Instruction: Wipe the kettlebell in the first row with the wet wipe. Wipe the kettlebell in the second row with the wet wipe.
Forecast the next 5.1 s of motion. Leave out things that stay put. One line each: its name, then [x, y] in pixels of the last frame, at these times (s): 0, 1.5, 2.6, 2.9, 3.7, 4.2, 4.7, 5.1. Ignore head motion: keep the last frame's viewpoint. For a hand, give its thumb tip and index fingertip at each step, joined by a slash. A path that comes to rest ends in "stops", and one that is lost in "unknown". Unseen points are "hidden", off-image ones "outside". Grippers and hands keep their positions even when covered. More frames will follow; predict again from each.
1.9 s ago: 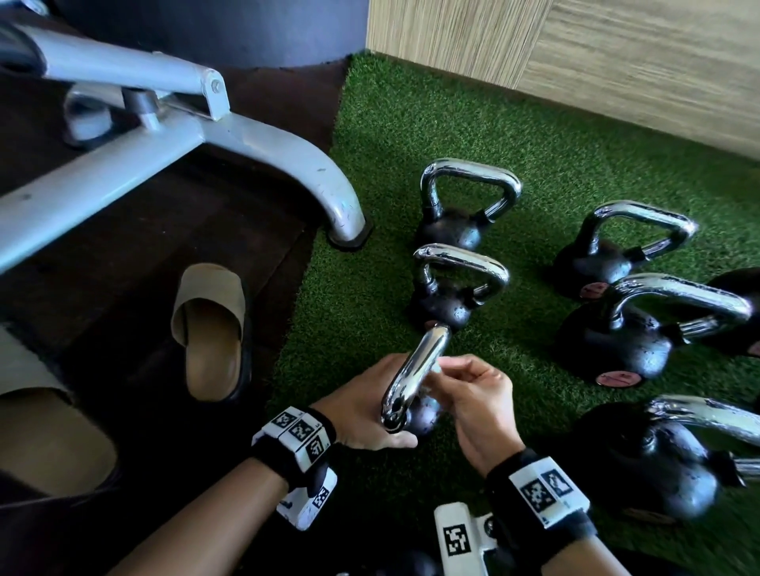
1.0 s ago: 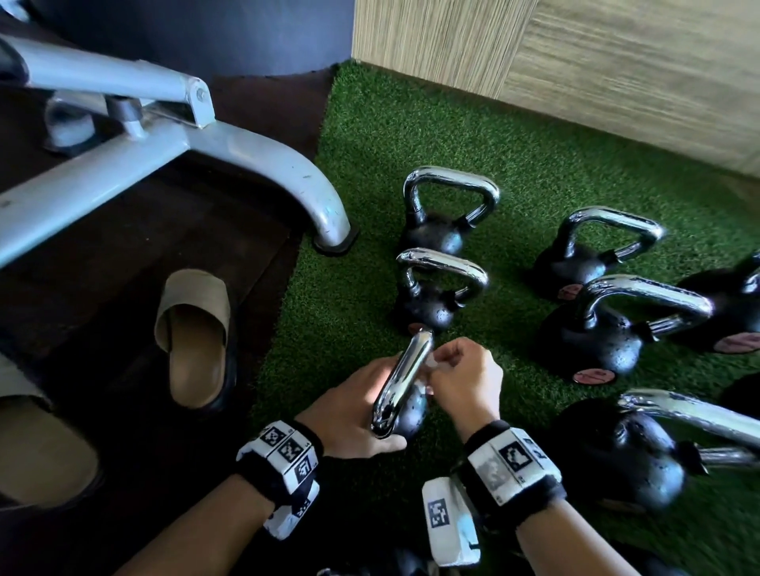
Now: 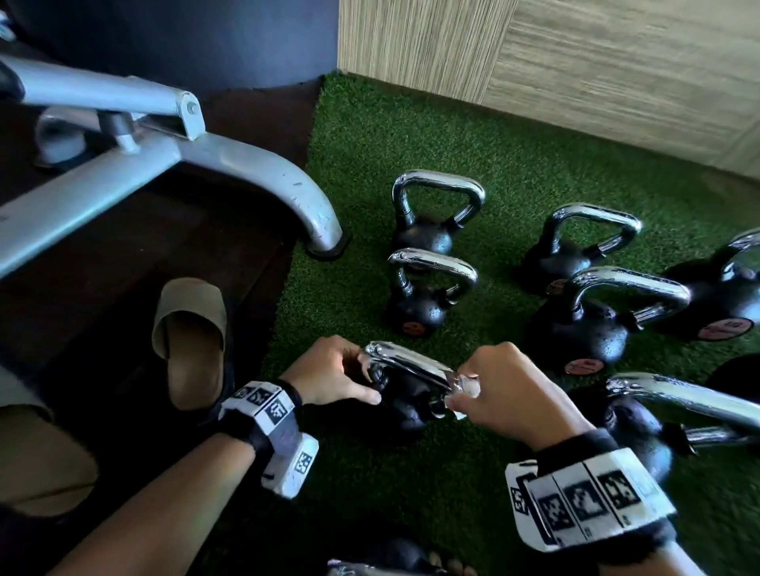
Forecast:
white wet wipe: [465, 392] [461, 235] [478, 276] [475, 297] [438, 220] [437, 229] [428, 249] [409, 253]
black kettlebell with chrome handle: [424, 293] [424, 293] [424, 296] [424, 295] [437, 261] [437, 261] [429, 289] [429, 294]
left hand: [378, 398]/[367, 383] [384, 314]/[387, 279] [422, 307]/[425, 284] [424, 304]/[427, 283] [414, 197]/[427, 205] [432, 228]/[438, 219] [424, 251]/[432, 247] [398, 257]/[404, 243]
right hand: [448, 397]/[456, 391] [456, 236]/[455, 232] [481, 280]/[475, 267] [469, 303]/[471, 288] [441, 234]/[448, 214] [459, 257]/[475, 237] [426, 302]/[439, 294] [430, 309]/[441, 300]

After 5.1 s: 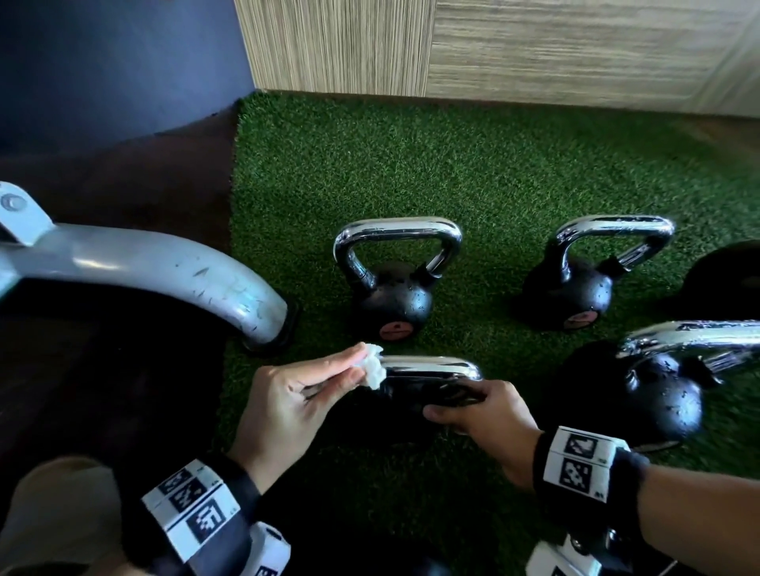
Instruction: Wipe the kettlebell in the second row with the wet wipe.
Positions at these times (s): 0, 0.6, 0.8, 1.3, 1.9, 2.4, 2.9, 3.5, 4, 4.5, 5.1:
white wet wipe: [372, 366] [358, 407] [359, 402] [381, 373] [406, 340] [395, 426] [389, 435] [407, 320] [440, 361] [428, 350] [408, 324]
black kettlebell with chrome handle: [416, 399] [414, 396] [417, 397] [406, 396] [409, 393] [413, 398] [407, 399] [410, 399] [409, 401] [403, 394] [395, 382]
left hand: [357, 376]/[362, 351] [358, 397]/[357, 386] [373, 410]/[374, 388] [401, 352]/[404, 345] [411, 332]/[418, 318] [395, 421]/[408, 399] [386, 437]/[397, 417] [387, 311]/[407, 314] [434, 450]/[416, 353] [423, 443]/[419, 362] [418, 432]/[405, 352]
right hand: [423, 418]/[434, 392] [424, 416]/[440, 398] [431, 425]/[447, 401] [450, 429]/[424, 428] [412, 410]/[409, 389] [406, 415]/[406, 389] [402, 408]/[410, 386] [399, 336]/[404, 300] [427, 366]/[435, 358] [416, 350]/[427, 340] [402, 329]/[407, 319]

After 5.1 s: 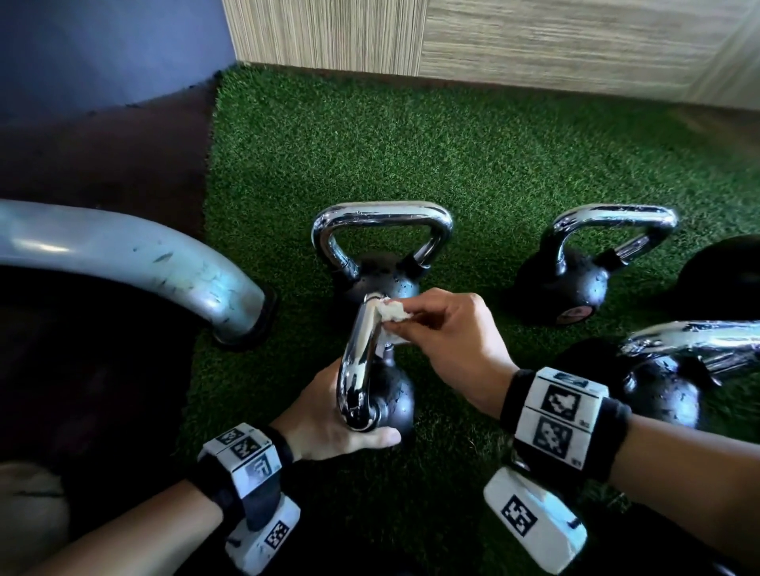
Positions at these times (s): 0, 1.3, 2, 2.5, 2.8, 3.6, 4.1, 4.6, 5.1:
white wet wipe: [391, 318] [373, 387] [394, 338] [393, 328] [401, 336] [417, 326] [469, 372] [472, 354] [408, 192]
black kettlebell with chrome handle: [376, 380] [372, 377] [374, 383] [370, 381] [377, 385] [381, 400] [386, 403] stops
left hand: [400, 435]/[388, 348] [389, 442]/[388, 390] [389, 449]/[385, 367] [388, 449]/[388, 363] [394, 454]/[390, 360] [403, 459]/[386, 373] [352, 416]/[341, 406] [339, 428]/[353, 398] [377, 292]/[356, 251]
right hand: [384, 324]/[389, 313] [360, 394]/[352, 392] [380, 348]/[379, 341] [380, 339]/[392, 331] [400, 339]/[397, 341] [426, 334]/[377, 327] [443, 393]/[429, 364] [460, 371]/[434, 354] [394, 183]/[386, 172]

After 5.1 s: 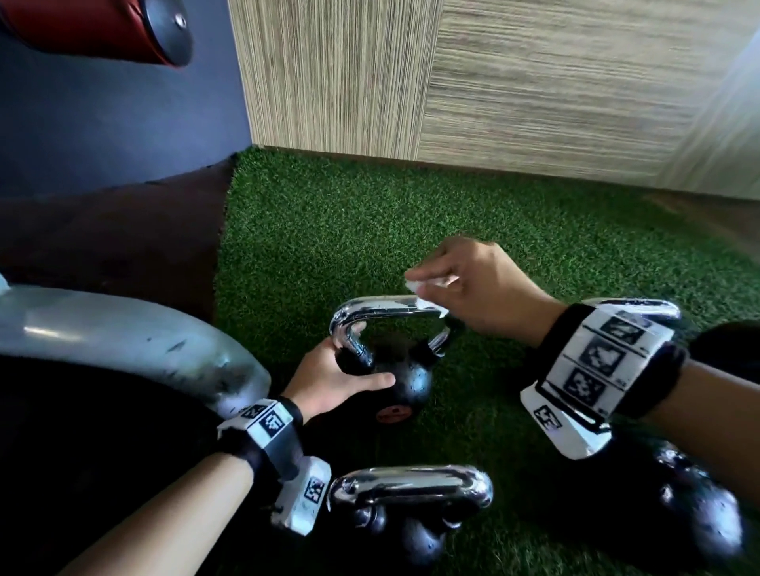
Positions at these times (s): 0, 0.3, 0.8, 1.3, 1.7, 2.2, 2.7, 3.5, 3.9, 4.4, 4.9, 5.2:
white wet wipe: [429, 291] [434, 294] [456, 306] [475, 328] [464, 359] [407, 319] [377, 272] [340, 308] [335, 348] [343, 357] [388, 316] [392, 302]
black kettlebell with chrome handle: [393, 360] [394, 357] [394, 358] [396, 358] [394, 358] [399, 364] [399, 364] [396, 359] [397, 359] [399, 360] [404, 351] [406, 346]
left hand: [393, 384]/[369, 336] [399, 380]/[386, 336] [398, 380]/[385, 334] [399, 381]/[383, 336] [386, 380]/[367, 371] [394, 298]/[414, 296] [363, 269]/[366, 250] [328, 304]/[330, 291] [330, 350]/[326, 335] [352, 347]/[345, 344] [391, 303]/[389, 307] [395, 295]/[396, 297]
right hand: [416, 284]/[407, 272] [424, 300]/[419, 287] [450, 299]/[446, 292] [465, 331]/[464, 314] [461, 366]/[462, 350] [404, 326]/[411, 297] [455, 322]/[469, 287] [416, 364]/[422, 340] [420, 367]/[423, 343] [437, 390]/[434, 361] [404, 365]/[412, 349] [410, 370]/[408, 352]

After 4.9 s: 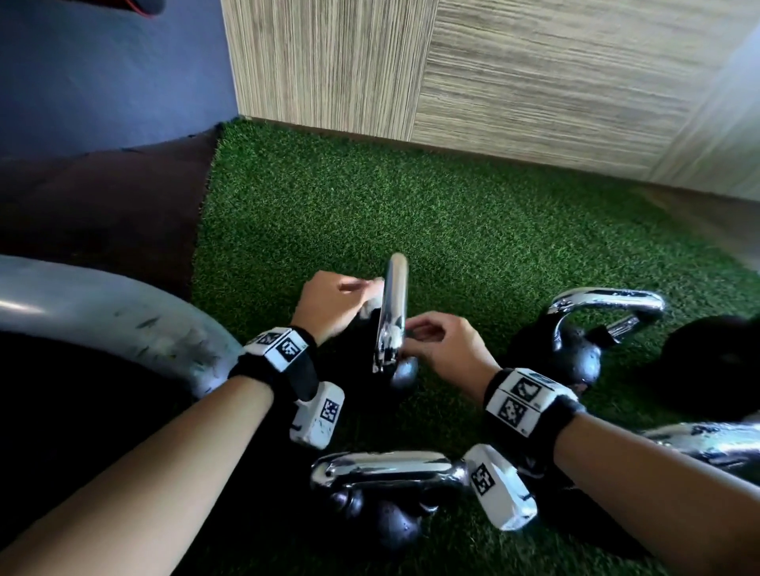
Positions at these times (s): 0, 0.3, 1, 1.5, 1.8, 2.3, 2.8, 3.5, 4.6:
white wet wipe: [373, 299] [378, 284] [385, 277] [373, 355] [363, 372] [355, 276] [411, 263] [404, 305] [374, 264]
black kettlebell with chrome handle: [388, 335] [390, 330] [387, 331] [391, 328] [389, 331] [386, 338] [386, 338] [380, 326] [372, 319]
left hand: [377, 285]/[375, 290] [382, 277]/[382, 280] [379, 283]/[384, 269] [373, 360]/[373, 346] [362, 380]/[368, 367] [337, 264]/[350, 265] [360, 376]/[368, 306] [391, 382]/[380, 323] [386, 362]/[381, 321]
right hand: [388, 350]/[397, 333] [394, 355]/[393, 336] [389, 354]/[387, 340] [389, 356]/[387, 339] [392, 354]/[389, 341] [373, 290]/[370, 247] [414, 262]/[416, 246] [394, 305]/[403, 303] [383, 271]/[378, 259]

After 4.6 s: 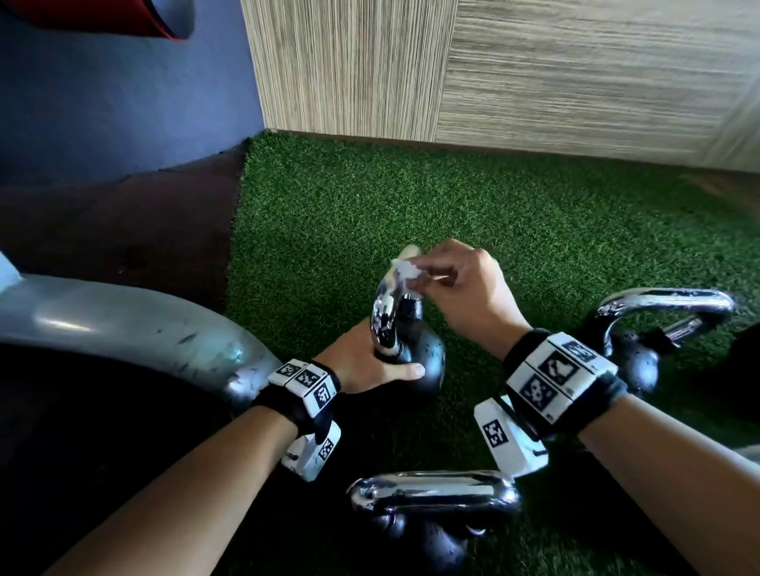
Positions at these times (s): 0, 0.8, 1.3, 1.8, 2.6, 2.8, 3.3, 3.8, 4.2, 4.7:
white wet wipe: [406, 272] [386, 333] [378, 321] [374, 312] [393, 288] [397, 289] [408, 288] [451, 311] [455, 273] [486, 303]
black kettlebell with chrome handle: [407, 329] [393, 326] [388, 328] [386, 332] [391, 332] [393, 333] [396, 332] [411, 351] stops
left hand: [422, 373]/[414, 329] [414, 363]/[411, 331] [403, 366]/[406, 335] [404, 377]/[401, 341] [400, 383]/[386, 355] [404, 384]/[398, 344] [402, 386]/[397, 332] [422, 413]/[411, 327] [425, 378]/[406, 293] [387, 348]/[365, 319]
right hand: [415, 279]/[411, 266] [385, 341]/[387, 325] [380, 326]/[366, 323] [368, 318]/[363, 312] [397, 286]/[403, 279] [404, 286]/[406, 278] [407, 272]/[418, 272] [447, 313]/[458, 307] [458, 281]/[423, 262] [467, 307]/[460, 279]

